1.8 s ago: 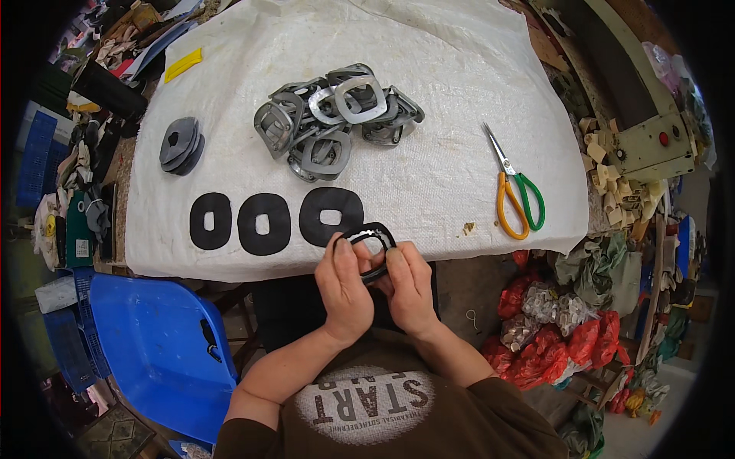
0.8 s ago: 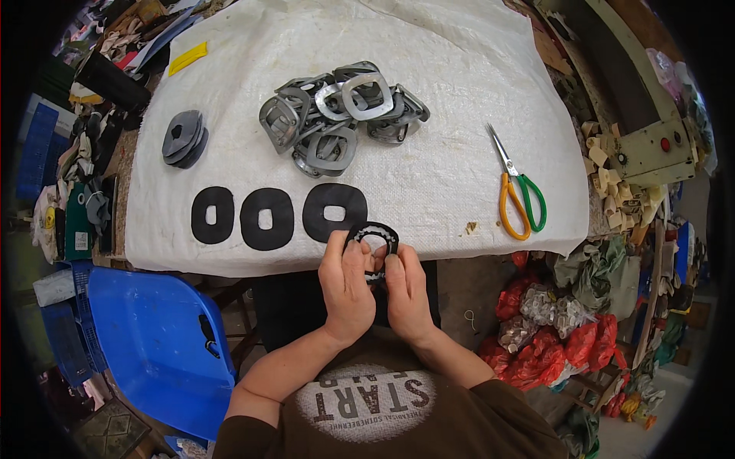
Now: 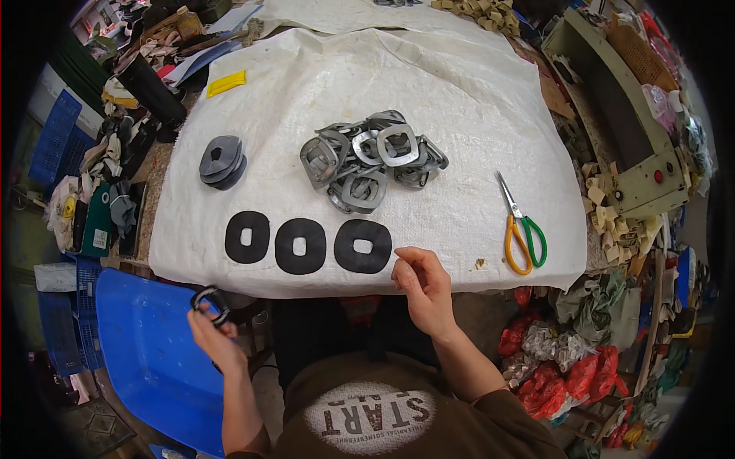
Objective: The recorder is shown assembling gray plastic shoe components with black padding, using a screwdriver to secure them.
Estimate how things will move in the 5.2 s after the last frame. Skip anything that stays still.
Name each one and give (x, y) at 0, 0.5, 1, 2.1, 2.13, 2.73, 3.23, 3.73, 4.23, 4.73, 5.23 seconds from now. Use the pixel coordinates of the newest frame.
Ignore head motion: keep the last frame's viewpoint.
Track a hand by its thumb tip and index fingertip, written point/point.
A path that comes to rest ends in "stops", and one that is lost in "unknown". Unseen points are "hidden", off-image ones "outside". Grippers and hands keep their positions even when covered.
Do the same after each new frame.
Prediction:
black-wrapped buckle ring: (210, 306) (191, 349) (323, 235) (373, 242) (373, 243) (370, 239) (369, 241) (389, 254) (396, 267) (327, 275) (311, 280)
left hand: (197, 312)/(207, 306) (182, 352)/(190, 349) (302, 228)/(316, 234) (351, 234)/(367, 239) (351, 234)/(367, 240) (350, 233)/(367, 236) (351, 234)/(366, 237) (368, 243)/(381, 249) (380, 252)/(391, 264) (318, 260)/(329, 262) (290, 267)/(305, 272)
right hand: (400, 267)/(397, 250) (392, 263)/(390, 251) (386, 260)/(377, 225) (395, 235)/(389, 216) (395, 236)/(390, 216) (378, 256)/(386, 219) (393, 252)/(390, 224) (412, 230)/(400, 230) (402, 241)/(401, 250) (499, 389)/(460, 406) outside

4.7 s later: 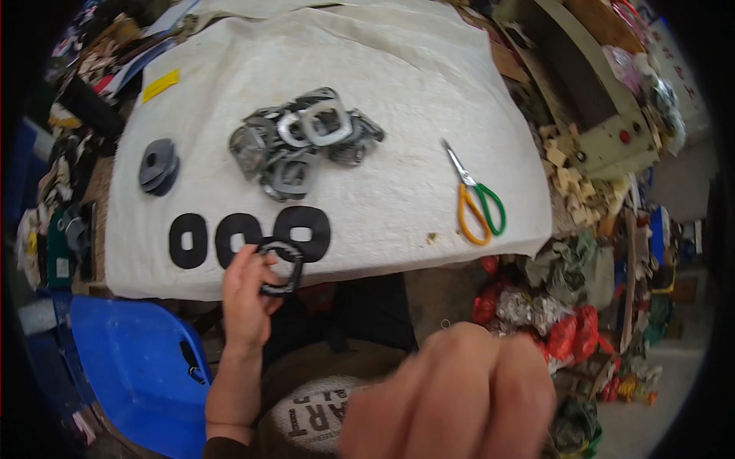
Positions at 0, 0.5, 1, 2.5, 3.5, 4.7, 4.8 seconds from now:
black-wrapped buckle ring: (278, 266) (262, 273) (267, 273) hidden hidden hidden hidden
gray square buckle frame: (294, 176) (294, 176) (294, 176) (304, 170) (410, 199) (335, 226) (332, 226)
left hand: (267, 250)/(280, 251) (239, 261)/(255, 265) (243, 264)/(258, 265) (326, 269)/(324, 241) (332, 276)/(345, 241) (306, 279)/(313, 261) (306, 278)/(312, 260)
right hand: (459, 403)/(416, 418) outside outside (323, 188)/(325, 176) (414, 205)/(424, 193) (352, 262)/(353, 224) (350, 262)/(349, 224)

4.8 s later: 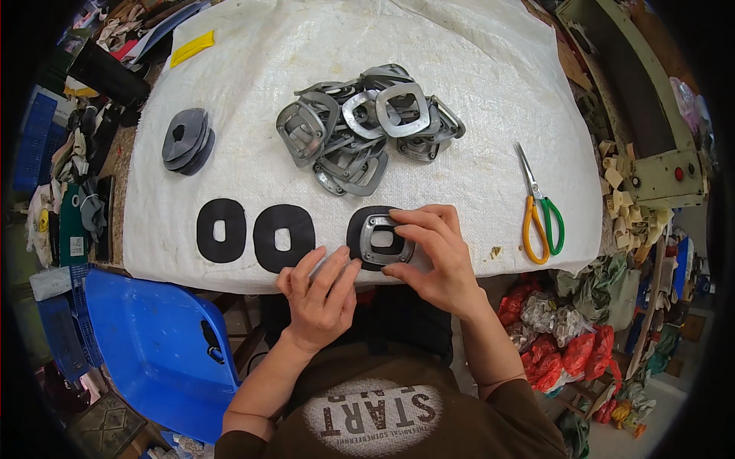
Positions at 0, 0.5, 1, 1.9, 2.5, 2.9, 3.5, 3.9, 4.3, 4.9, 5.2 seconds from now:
gray square buckle frame: (386, 239) (380, 238) (381, 238) (381, 237) (379, 238) (379, 238) (379, 238) (382, 241) (394, 276) (386, 278) (400, 295)
black padding piece with hole: (377, 236) (377, 236) (377, 236) (377, 236) (377, 236) (377, 236) (377, 236) (380, 237) (389, 270) (380, 267) (393, 285)
right hand: (395, 269)/(400, 231) (393, 267)/(394, 230) (392, 268)/(392, 231) (393, 268)/(393, 230) (393, 266)/(396, 230) (394, 265)/(395, 228) (394, 266)/(394, 225) (392, 266)/(393, 222) (400, 301)/(407, 252) (413, 320)/(428, 271) (424, 283)/(422, 251)

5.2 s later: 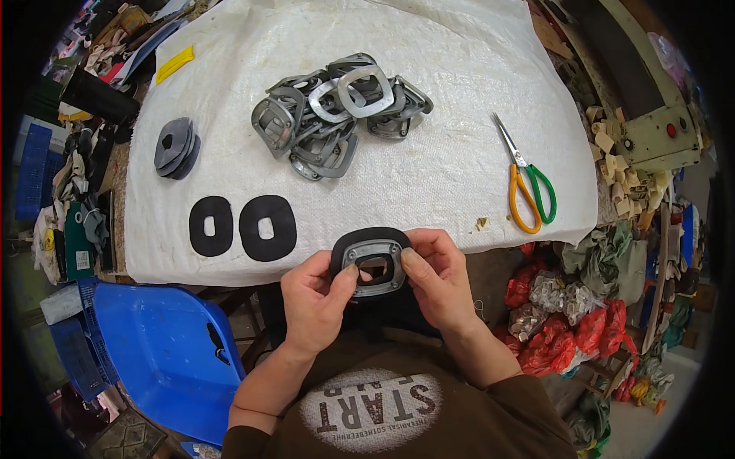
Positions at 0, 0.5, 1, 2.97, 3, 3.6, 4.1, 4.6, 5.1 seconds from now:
gray square buckle frame: (373, 267) (372, 277) (385, 293) (394, 290) (394, 290) (382, 282) (362, 267) stops
black padding piece with hole: (372, 262) (371, 271) (386, 288) (393, 285) (394, 285) (381, 276) (360, 262) (362, 263) (366, 263)
scissors with orange and green handles: (523, 169) (523, 169) (523, 169) (523, 169) (523, 169) (520, 166) (466, 272) (420, 311) (420, 310)
left hand: (351, 267)/(361, 262) (350, 272)/(358, 267) (364, 288)/(372, 285) (376, 293)/(380, 292) (375, 294)/(380, 290) (364, 284)/(369, 278) (345, 276)/(344, 264) (345, 278)/(344, 273) (348, 277)/(346, 271)
right hand: (405, 258)/(402, 228) (405, 265)/(392, 229) (445, 242)/(393, 236) (396, 290)/(410, 250) (397, 289)/(413, 248) (531, 197)/(542, 179) (460, 290)/(480, 233) (412, 341)/(420, 290) (410, 338)/(420, 296)

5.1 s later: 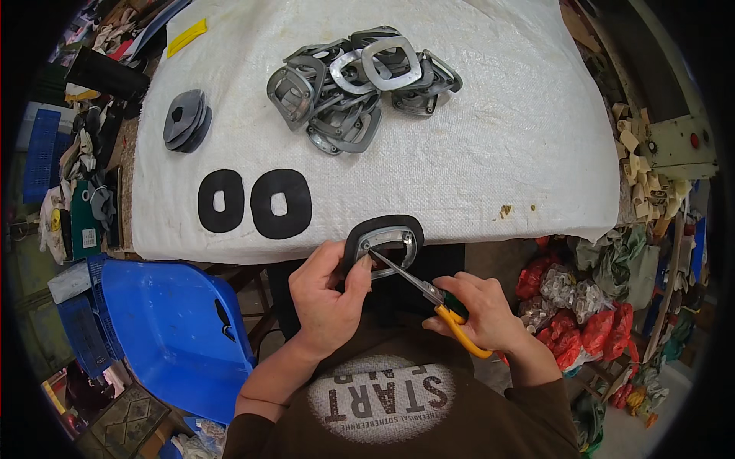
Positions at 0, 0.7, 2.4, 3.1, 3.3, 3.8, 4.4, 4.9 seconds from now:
gray square buckle frame: (386, 250) (382, 251) (396, 263) (412, 261) (422, 262) (418, 269) (409, 270) (410, 262)
black padding piece with hole: (384, 246) (380, 247) (394, 258) (411, 258) (420, 258) (416, 266) (407, 268) (409, 258)
scissors with orange and green handles: (438, 298) (535, 156) stops
left hand: (364, 259)/(363, 253) (359, 253)/(363, 244) (378, 263)/(376, 260) (395, 268)/(389, 260) (392, 263)/(404, 252) (390, 260)/(408, 271) (357, 266)/(395, 275) (385, 263)/(398, 266)
right hand: (425, 326)/(438, 283) (529, 198)/(544, 164) (419, 248)/(411, 222) (420, 250)/(424, 226) (429, 243)/(441, 215) (423, 249)/(438, 218) (417, 245)/(441, 193) (416, 245)/(433, 199)

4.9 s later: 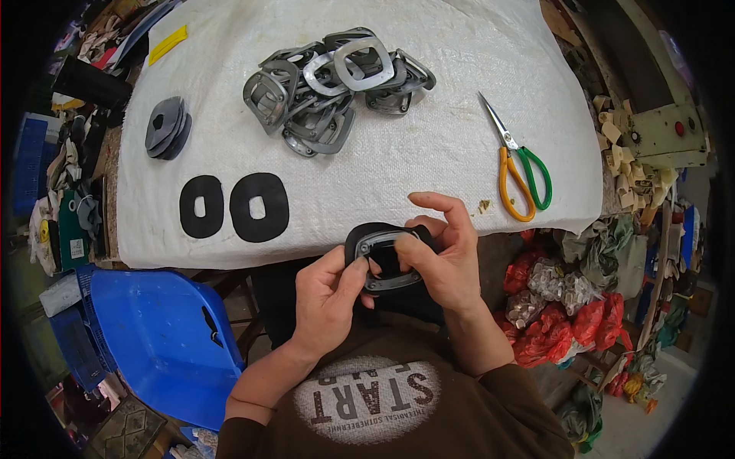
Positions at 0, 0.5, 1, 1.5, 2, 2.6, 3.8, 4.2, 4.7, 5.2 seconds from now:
gray square buckle frame: (388, 260) (389, 259) (388, 253) (386, 257) (388, 256) (388, 256) (376, 249) stops
black padding piece with hole: (387, 256) (389, 257) (386, 248) (384, 254) (386, 253) (387, 252) (374, 247) stops
left hand: (364, 261)/(377, 264) (365, 260)/(384, 265) (356, 252)/(373, 262) (360, 253)/(369, 265) (362, 251)/(374, 263) (362, 256)/(369, 265) (353, 255)/(359, 260) (354, 254)/(352, 267) (355, 252)/(360, 265) (358, 254)/(358, 265)
right hand: (393, 243)/(410, 197) (427, 255)/(422, 205) (470, 265)/(451, 206) (389, 306)/(383, 277) (409, 300)/(384, 289) (393, 269)/(415, 211) (393, 268)/(396, 214) (402, 260)/(404, 211) (405, 255)/(408, 212) (407, 249)/(408, 214)

